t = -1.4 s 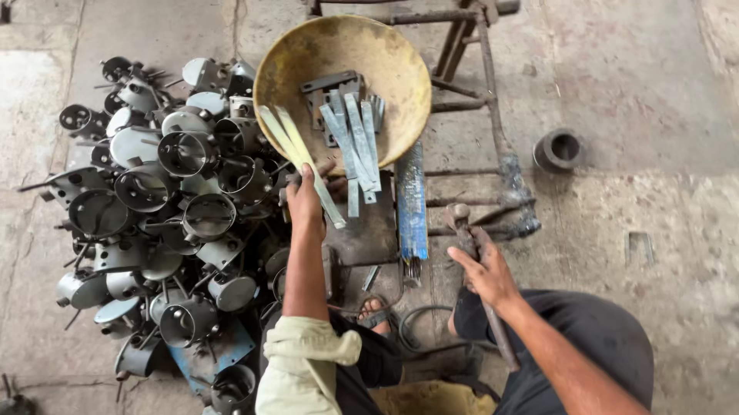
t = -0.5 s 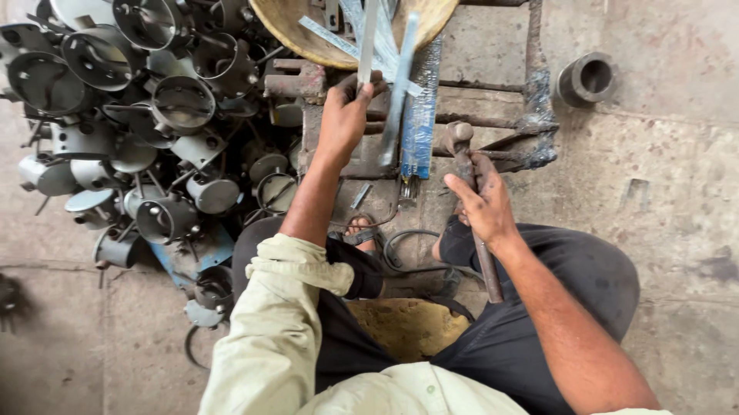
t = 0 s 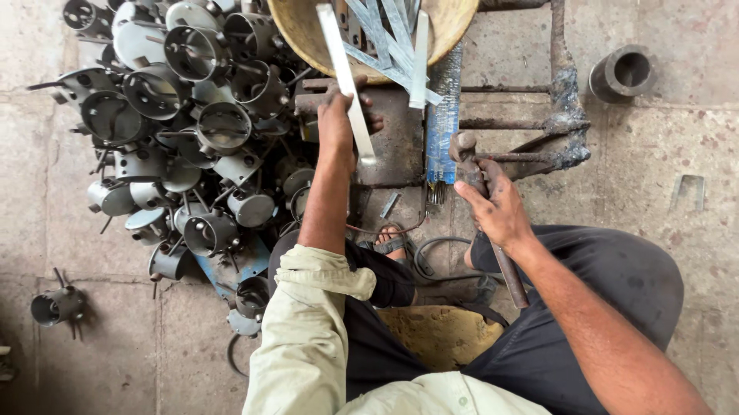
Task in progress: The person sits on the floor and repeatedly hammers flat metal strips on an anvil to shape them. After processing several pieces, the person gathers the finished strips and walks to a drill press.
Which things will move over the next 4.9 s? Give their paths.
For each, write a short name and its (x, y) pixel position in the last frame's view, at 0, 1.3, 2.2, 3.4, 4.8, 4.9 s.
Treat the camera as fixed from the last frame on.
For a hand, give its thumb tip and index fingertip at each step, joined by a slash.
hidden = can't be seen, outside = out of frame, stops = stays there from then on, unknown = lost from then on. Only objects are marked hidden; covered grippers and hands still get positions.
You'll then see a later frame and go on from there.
ball-peen hammer: (487, 207) (447, 224) (481, 168) (495, 162) (497, 160) (498, 172)
flat metal strip: (346, 85) (281, 127) (411, 198) (414, 197) (407, 190) (385, 172)
left hand: (349, 96)/(364, 85) (288, 119)/(279, 115) (409, 207)/(402, 188) (413, 211)/(420, 193) (407, 200)/(418, 183) (386, 184)/(398, 167)
right hand: (456, 186)/(471, 168) (417, 193)/(418, 185) (456, 142)/(473, 128) (469, 141)/(486, 138) (469, 135)/(490, 119) (470, 141)/(497, 126)

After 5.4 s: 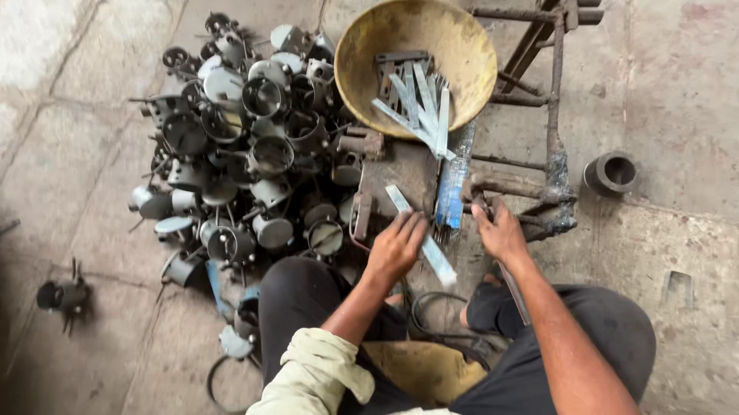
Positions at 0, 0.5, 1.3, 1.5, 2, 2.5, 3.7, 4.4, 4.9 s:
ball-peen hammer: (493, 236) (493, 242) (482, 242) (479, 244) (457, 229) (457, 215) (442, 225) (448, 221) (453, 213)
flat metal strip: (420, 236) (412, 232) (339, 185) (352, 191) (354, 198) (355, 192) (350, 189) (347, 186) (351, 192)
left hand: (420, 252)/(426, 235) (415, 251)/(418, 232) (338, 179)/(336, 177) (349, 186)/(346, 183) (353, 190)/(351, 188) (353, 189)/(351, 188) (351, 183)/(343, 184) (347, 183)/(331, 176) (349, 189)/(347, 186)
right hand: (474, 213)/(492, 214) (473, 215)/(491, 208) (466, 213)/(478, 207) (461, 216)/(469, 213) (447, 198)/(443, 195) (445, 209)/(443, 202) (434, 201)/(435, 190) (438, 204)/(444, 198) (446, 217)/(462, 190)

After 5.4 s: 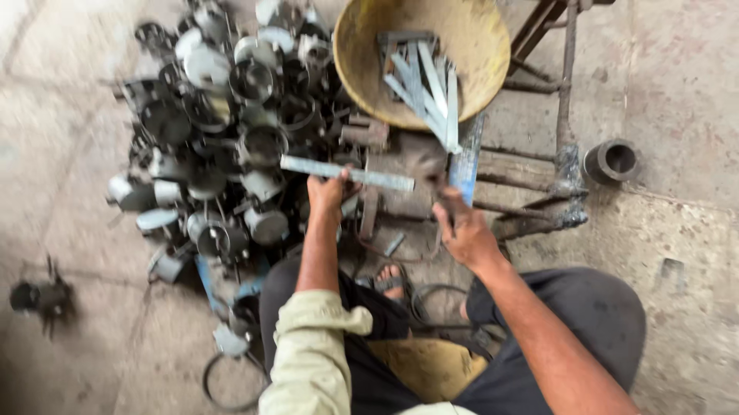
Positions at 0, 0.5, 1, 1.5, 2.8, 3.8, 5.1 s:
ball-peen hammer: (450, 205) (453, 205) (481, 188) (552, 185) (540, 180) (490, 202) (473, 181)
flat metal strip: (348, 173) (348, 165) (336, 155) (382, 77) (364, 60) stops
flat metal strip: hidden hidden hidden hidden (444, 47) (342, 176) (343, 172)
bunch of flat metal strips: (424, 90) (424, 90) (424, 90) (424, 90) (460, 78) (460, 89) (460, 89)
left hand: (344, 167)/(340, 164) (343, 164)/(335, 158) (325, 150)/(316, 145) (377, 87)/(361, 79) (433, 78)/(423, 46) (365, 174)/(352, 168) (365, 175)/(356, 172)
right hand: (437, 200)/(444, 168) (440, 210)/(443, 175) (477, 190)/(491, 152) (543, 170)/(566, 151) (530, 165)/(548, 145) (477, 189)/(489, 166) (464, 197)/(469, 172)

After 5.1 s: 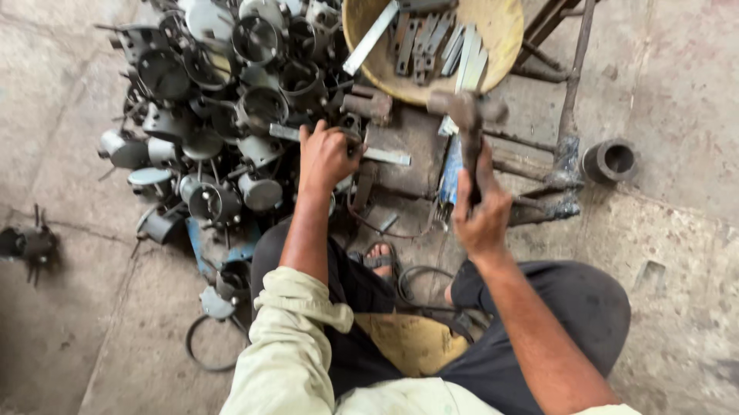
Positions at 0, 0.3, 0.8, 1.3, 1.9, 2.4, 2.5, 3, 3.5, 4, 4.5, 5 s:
ball-peen hammer: (471, 161) (447, 170) (448, 168) (436, 183) (459, 166) (430, 181) (438, 166) (438, 173) (430, 178) (440, 184) (438, 187) (437, 178)
flat metal strip: (341, 145) (340, 144) (342, 143) (339, 142) (344, 148) (336, 144) (337, 145) (320, 125) (353, 25) (372, 17) stops
flat metal strip: hidden hidden hidden hidden hidden hidden hidden hidden hidden hidden (372, 94) (364, 114)
left hand: (363, 149)/(354, 146) (363, 148)/(351, 144) (365, 147)/(356, 141) (362, 146)/(355, 139) (345, 157)/(370, 143) (337, 160)/(363, 141) (336, 158)/(358, 146) (321, 130)/(334, 110) (381, 20)/outside (431, 92)/(420, 59) (360, 115)/(355, 97) (360, 147)/(340, 140)
right hand: (461, 178)/(468, 153) (438, 178)/(445, 146) (442, 181)/(453, 148) (434, 191)/(439, 158) (456, 174)/(465, 142) (428, 184)/(431, 153) (435, 174)/(441, 140) (435, 185)/(441, 157) (433, 191)/(436, 164) (442, 189)/(443, 160) (441, 196)/(444, 167) (436, 189)/(439, 160)

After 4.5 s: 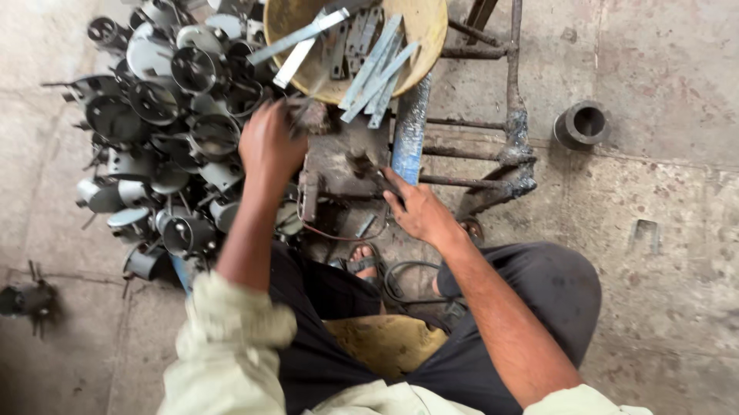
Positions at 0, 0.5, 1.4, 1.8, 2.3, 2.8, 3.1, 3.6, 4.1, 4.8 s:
ball-peen hammer: (383, 184) (384, 176) (385, 177) (383, 176) (396, 155) (377, 174) (372, 182) (370, 181) (380, 156) (371, 181)
flat metal strip: (305, 106) (307, 126) (281, 145) (287, 144) stops
left hand: (297, 128)/(289, 112) (309, 158)/(289, 154) (304, 151)/(301, 150) (312, 150)/(308, 150) (317, 150)/(315, 150) (312, 152)/(310, 151) (314, 152)/(312, 153) (305, 148)/(296, 147) (306, 150)/(295, 152) (306, 152)/(295, 155)
right hand: (387, 193)/(387, 165) (383, 187)/(384, 159) (385, 187)/(389, 160) (379, 191)/(386, 161) (391, 170)/(400, 132) (372, 189)/(380, 173) (365, 193)/(377, 174) (366, 193)/(377, 176) (377, 167)/(382, 134) (371, 185)/(371, 162)

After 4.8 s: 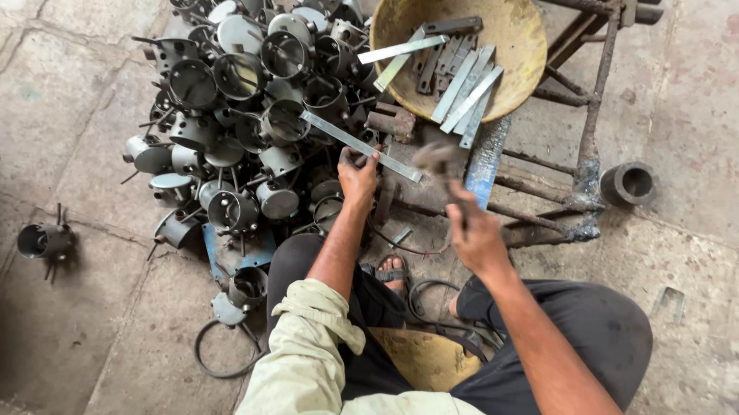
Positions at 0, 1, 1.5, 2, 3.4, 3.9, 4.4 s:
ball-peen hammer: (454, 198) (464, 190) (455, 190) (458, 190) (490, 173) (464, 187) (468, 189)
flat metal strip: (361, 146) (365, 140) (365, 134) (356, 139) (364, 137) (372, 132) (368, 127)
left hand: (375, 154)/(364, 155) (378, 150)/(364, 146) (380, 142)/(368, 144) (376, 141)/(358, 131) (372, 135)/(364, 137) (379, 130)/(369, 133) (370, 135)/(372, 118)
right hand: (453, 203)/(457, 180) (461, 199)/(464, 179) (453, 195)/(456, 178) (455, 197)/(458, 177) (487, 193)/(500, 166) (467, 188)/(473, 163) (463, 196)/(468, 174)

